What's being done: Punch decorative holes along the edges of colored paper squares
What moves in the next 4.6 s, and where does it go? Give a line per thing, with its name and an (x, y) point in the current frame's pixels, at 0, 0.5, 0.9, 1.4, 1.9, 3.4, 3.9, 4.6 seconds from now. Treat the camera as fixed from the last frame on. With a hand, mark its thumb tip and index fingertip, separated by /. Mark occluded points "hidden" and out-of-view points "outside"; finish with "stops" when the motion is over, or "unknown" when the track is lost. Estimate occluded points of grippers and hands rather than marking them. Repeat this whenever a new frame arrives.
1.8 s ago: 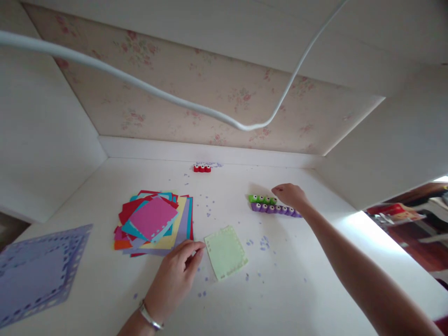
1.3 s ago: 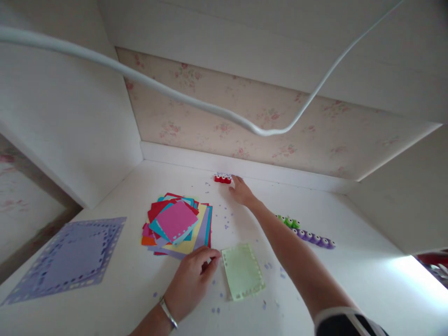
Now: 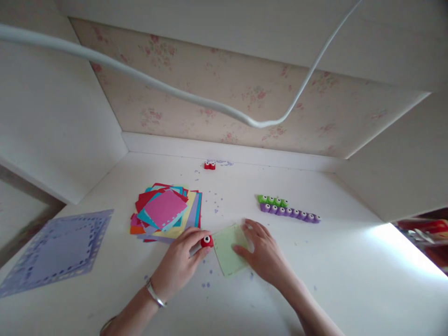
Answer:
light green paper square: (232, 248) (234, 237) (237, 240) (236, 243) (235, 245) (233, 245) stops
left hand: (208, 246)/(212, 235) (211, 250)/(214, 239) (211, 250)/(214, 238) (213, 250)/(217, 239) (214, 250)/(217, 239) (221, 242)/(222, 243) (223, 241)/(223, 238) (219, 247)/(218, 235)
right hand: (238, 244)/(240, 227) (243, 233)/(245, 237) (244, 233)/(246, 236) (243, 234)/(244, 237) (241, 236)/(242, 240) stops

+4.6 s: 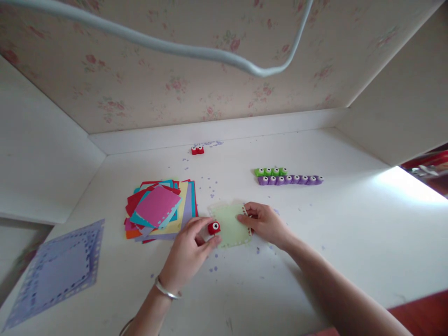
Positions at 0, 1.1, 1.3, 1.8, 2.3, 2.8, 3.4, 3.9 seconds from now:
light green paper square: (232, 225) (231, 227) (231, 226) (234, 224) (243, 215) (238, 218) (231, 226) (230, 226)
red craft punch: (214, 228) (216, 229) (214, 231) (217, 230) (213, 222) (211, 221) stops
left hand: (218, 234)/(215, 222) (220, 226)/(220, 226) (216, 226)/(217, 224) (223, 239)/(220, 220) (213, 227)/(211, 214) (210, 224)/(209, 212) (203, 219)/(206, 211) (205, 225)/(206, 212)
right hand: (239, 217)/(241, 221) (239, 218)/(241, 222) (240, 216)/(243, 221) (241, 214)/(242, 217) (249, 206)/(250, 209) (248, 210)/(246, 206) (246, 211)/(241, 208) (244, 216)/(236, 214)

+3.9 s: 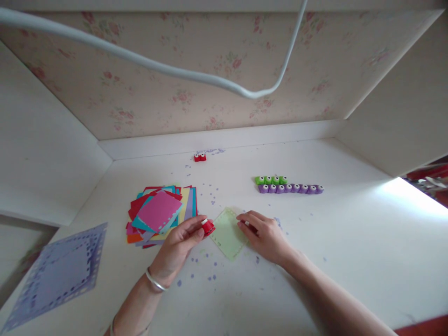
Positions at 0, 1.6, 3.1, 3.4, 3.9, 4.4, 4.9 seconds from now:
light green paper square: (230, 233) (225, 243) (225, 240) (228, 246) (226, 234) (235, 241) (235, 241)
red craft punch: (208, 227) (232, 262) (293, 182) stops
red craft punch: (203, 157) (203, 157) (203, 157) (203, 157) (203, 157) (203, 157) (207, 210)
left hand: (205, 231)/(206, 219) (232, 272)/(238, 253) (211, 244)/(214, 230) (208, 242)/(214, 231) (210, 242)/(213, 228) (212, 245)/(219, 242) (192, 228)/(194, 217)
right hand: (243, 224)/(236, 222) (233, 278)/(226, 253) (300, 178)/(297, 180) (300, 175)/(298, 179) (223, 176)/(220, 172) (200, 162)/(200, 158) (207, 212)/(203, 207)

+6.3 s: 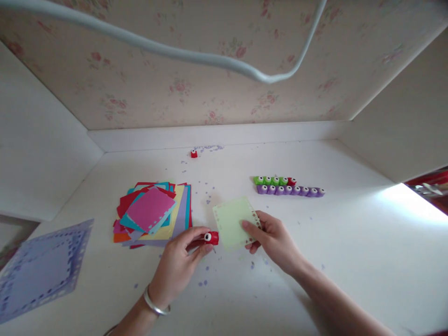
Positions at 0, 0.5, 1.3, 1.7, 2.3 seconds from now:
light green paper square: (237, 223) (235, 225) (230, 231) stops
right hand: (244, 221)/(242, 226) (243, 224)/(240, 229) (236, 231)/(233, 231) (235, 233)/(235, 236) (235, 233)/(234, 235)

